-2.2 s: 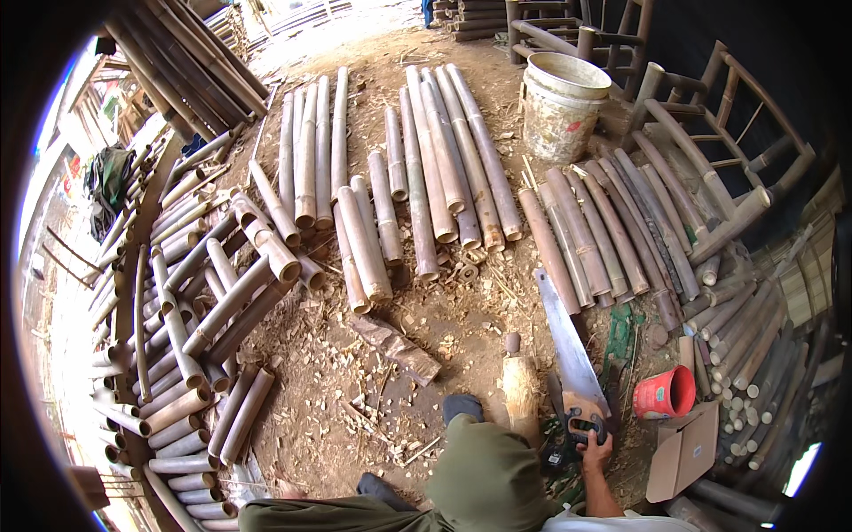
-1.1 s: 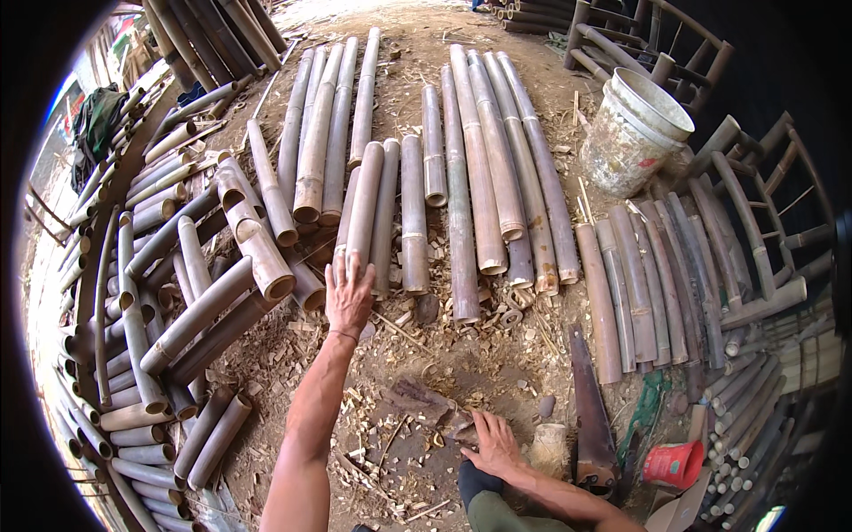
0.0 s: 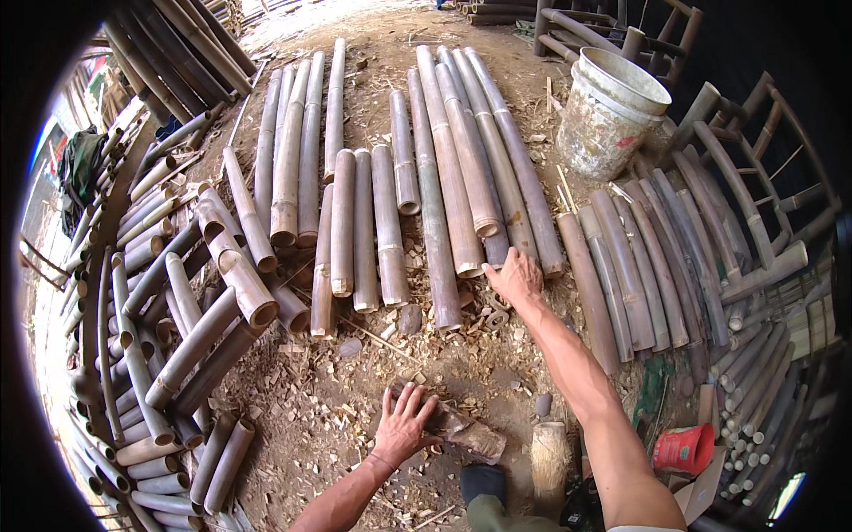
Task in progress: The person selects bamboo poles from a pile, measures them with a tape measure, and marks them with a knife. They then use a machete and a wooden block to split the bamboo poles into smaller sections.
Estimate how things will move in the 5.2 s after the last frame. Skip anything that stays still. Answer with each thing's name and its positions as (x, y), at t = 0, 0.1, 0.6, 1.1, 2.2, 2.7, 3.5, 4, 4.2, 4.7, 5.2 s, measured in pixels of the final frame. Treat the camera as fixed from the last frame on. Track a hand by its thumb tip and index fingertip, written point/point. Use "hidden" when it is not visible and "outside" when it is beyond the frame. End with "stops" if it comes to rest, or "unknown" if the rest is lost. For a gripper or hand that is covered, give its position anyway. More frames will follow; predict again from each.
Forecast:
long dark bamboo pole: (482, 162) (482, 162) (481, 155) (468, 257) (348, 291) (405, 361) (417, 452) (394, 417) (387, 412) (383, 445) (383, 445)
rough wooden block: (449, 423) (449, 421) (449, 421) (447, 432) (447, 432) (447, 432) (434, 410) (429, 409) (415, 396) stops
tape measure with green blade: (576, 516) (576, 516) (576, 516) (576, 516) (576, 516) (576, 516) (576, 516) (576, 516) (576, 516) (566, 512) (523, 495)
long grey-purple bamboo pole: (519, 156) (519, 156) (519, 156) (519, 156) (505, 151) (499, 164) stops
left hand: (441, 442)/(435, 396) (440, 439)/(435, 394) (443, 440)/(436, 395) (420, 379)/(442, 368) (384, 518)/(356, 481) outside/(305, 525) (395, 493)/(366, 469) (368, 483)/(342, 458) (359, 476)/(329, 457) (430, 509)/(415, 489) (543, 521)/(524, 463)
right hand: (485, 266)/(509, 249) (486, 267)/(510, 243) (495, 255)/(521, 239) (515, 413)/(458, 417) (515, 240)/(530, 240) (422, 315)/(401, 317) (461, 441)/(480, 413) (459, 454)/(473, 419) (582, 486)/(593, 468) (561, 525)/(562, 505) (528, 488)/(529, 461)

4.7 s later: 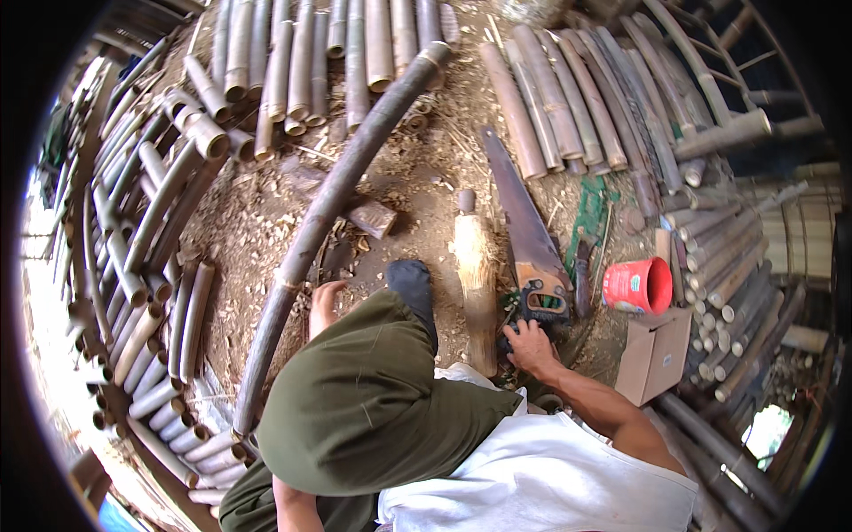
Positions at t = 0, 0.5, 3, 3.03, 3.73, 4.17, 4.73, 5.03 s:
tape measure with green blade: (513, 340) (425, 258) (271, 303) stops
curved knife: (583, 273) (583, 273) (339, 250) (334, 253) (303, 275) (294, 276) (332, 276) (412, 214)
left hand: (358, 306)/(342, 283) (446, 284)/(428, 226) (288, 312)/(280, 297) (288, 311)/(280, 297) (288, 309)/(279, 299) (287, 310)/(280, 299) (289, 309)/(282, 295) (281, 316)/(281, 295)
right hand: (510, 359)/(508, 332) (434, 253)/(437, 229) (372, 264)/(371, 247) (368, 266)/(366, 249) (337, 281)/(329, 264) (332, 280)/(324, 263) (371, 274)/(369, 265) (440, 216)/(455, 189)

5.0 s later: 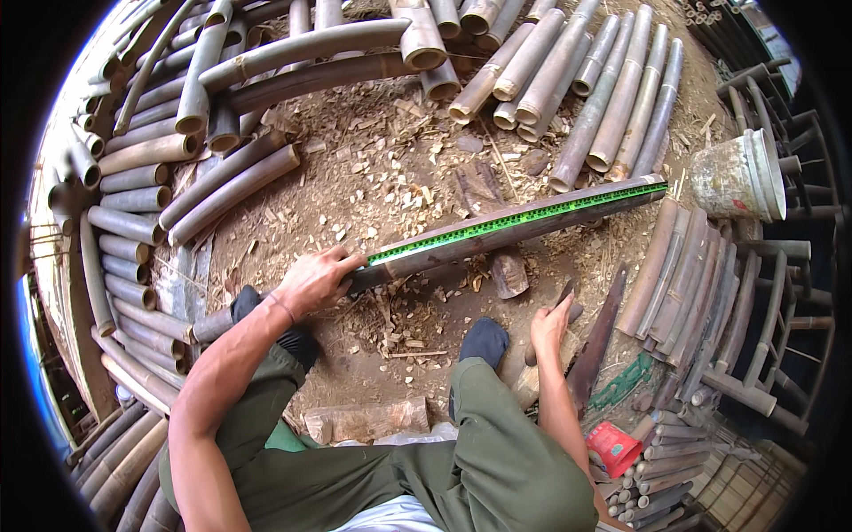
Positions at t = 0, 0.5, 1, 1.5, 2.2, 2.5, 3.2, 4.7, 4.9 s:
tape measure with green blade: (351, 269) (378, 286) (365, 319) (361, 295) (350, 273) (359, 272) (377, 268) (363, 271) (366, 269)
curved knife: (556, 313) (548, 296) (548, 296) (548, 296) (548, 296) (529, 307) (545, 325) (516, 229) (518, 227)
left hand: (346, 284)/(361, 263) (381, 306)/(389, 279) (376, 313)/(378, 305) (364, 296)/(371, 293) (357, 284)/(363, 270) (363, 281)/(368, 267) (381, 276)/(385, 263) (362, 283)/(372, 269) (366, 282)/(376, 267)
right hand: (544, 304)/(570, 292) (609, 204)/(592, 202) (638, 224)/(620, 224) (487, 237)/(477, 246) (515, 231)/(509, 234) (542, 284)/(564, 280) (556, 305)/(580, 296) (534, 234)/(544, 210) (536, 234)/(547, 210)

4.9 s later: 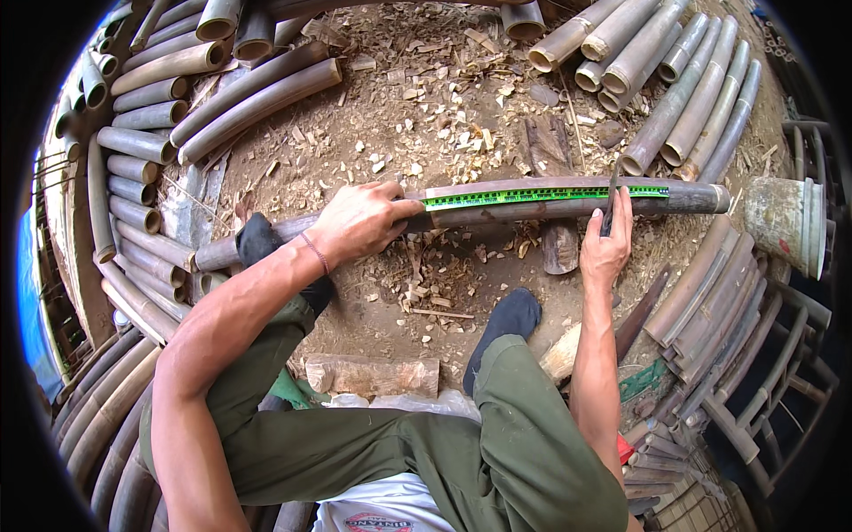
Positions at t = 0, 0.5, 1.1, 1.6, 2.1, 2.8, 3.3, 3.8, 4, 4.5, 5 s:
curved knife: (610, 207) (615, 209) (618, 216) (696, 276) (688, 253) (677, 290) (577, 282) (547, 269) (556, 266) (591, 249) (583, 246)
right hand: (602, 212)/(619, 190) (607, 210)/(622, 190) (604, 214)/(620, 192) (669, 254)/(671, 244) (665, 228)/(655, 232) (657, 281)/(652, 282) (562, 283)/(568, 262) (534, 273)/(543, 252) (542, 271)/(551, 251) (580, 253)/(585, 233) (573, 244)/(578, 223)

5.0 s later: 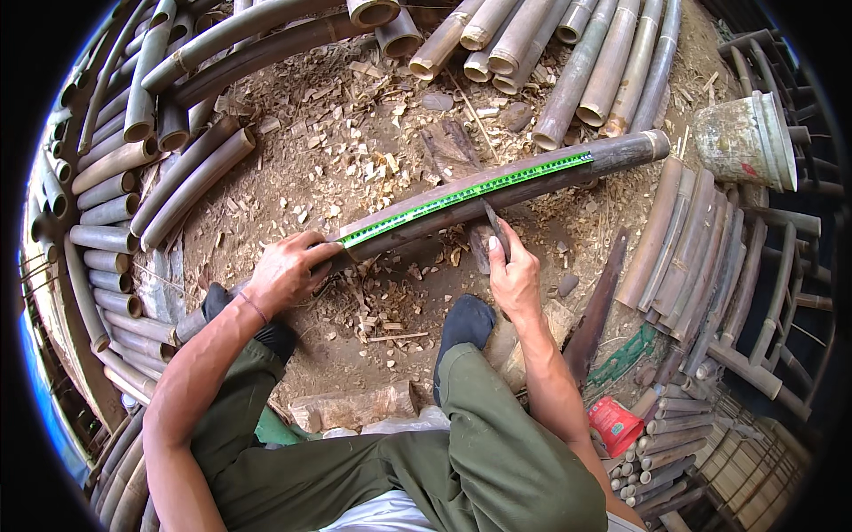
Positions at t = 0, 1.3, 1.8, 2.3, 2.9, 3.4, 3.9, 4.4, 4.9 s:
long dark bamboo pole: (406, 222) (437, 202) (433, 217) stops
tape measure with green blade: (325, 251) (266, 263) (286, 278) (289, 272) (293, 273) (294, 274) (243, 306) (240, 307) (236, 308)
curved knife: (499, 239) (549, 266) (546, 263) (542, 263) (539, 270) (541, 269) (557, 297) (539, 285) (501, 282)
left hand: (326, 268)/(337, 249) (280, 271)/(283, 250) (293, 286)/(301, 268) (296, 283)/(304, 263) (298, 283)/(307, 266) (297, 284)/(304, 267) (249, 313)/(253, 295) unknown
right hand: (495, 239)/(498, 216) (448, 207)/(433, 184) (506, 278)/(540, 258) (513, 279)/(545, 258) (521, 285)/(552, 259) (524, 282)/(559, 256) (546, 284)/(563, 269) (521, 282)/(537, 260) (487, 286)/(495, 263)

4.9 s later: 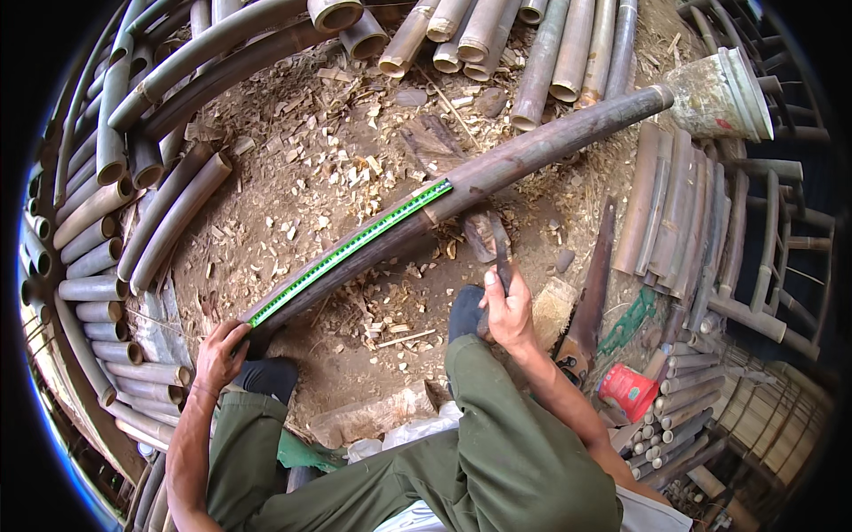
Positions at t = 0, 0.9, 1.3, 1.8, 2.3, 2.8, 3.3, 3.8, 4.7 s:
tape measure with green blade: (238, 338) (244, 335) (245, 335) (245, 334) (246, 337) (252, 329) stops
curved knife: (502, 269) (392, 288) (403, 280) (397, 278) (428, 299) (374, 345) (309, 345) (299, 338) (304, 332)
left hand: (245, 345)/(247, 328) (251, 344)/(252, 326) (249, 343)/(252, 325) (250, 344)/(251, 325) (251, 344)/(252, 325) (257, 338)/(258, 322) stops
right hand: (488, 274)/(492, 250) (401, 297)/(391, 268) (409, 288)/(403, 258) (405, 290)/(397, 261) (436, 307)/(434, 283) (381, 346)/(359, 316) (314, 343)/(311, 318) (302, 333)/(301, 311) (307, 326)/(305, 306)

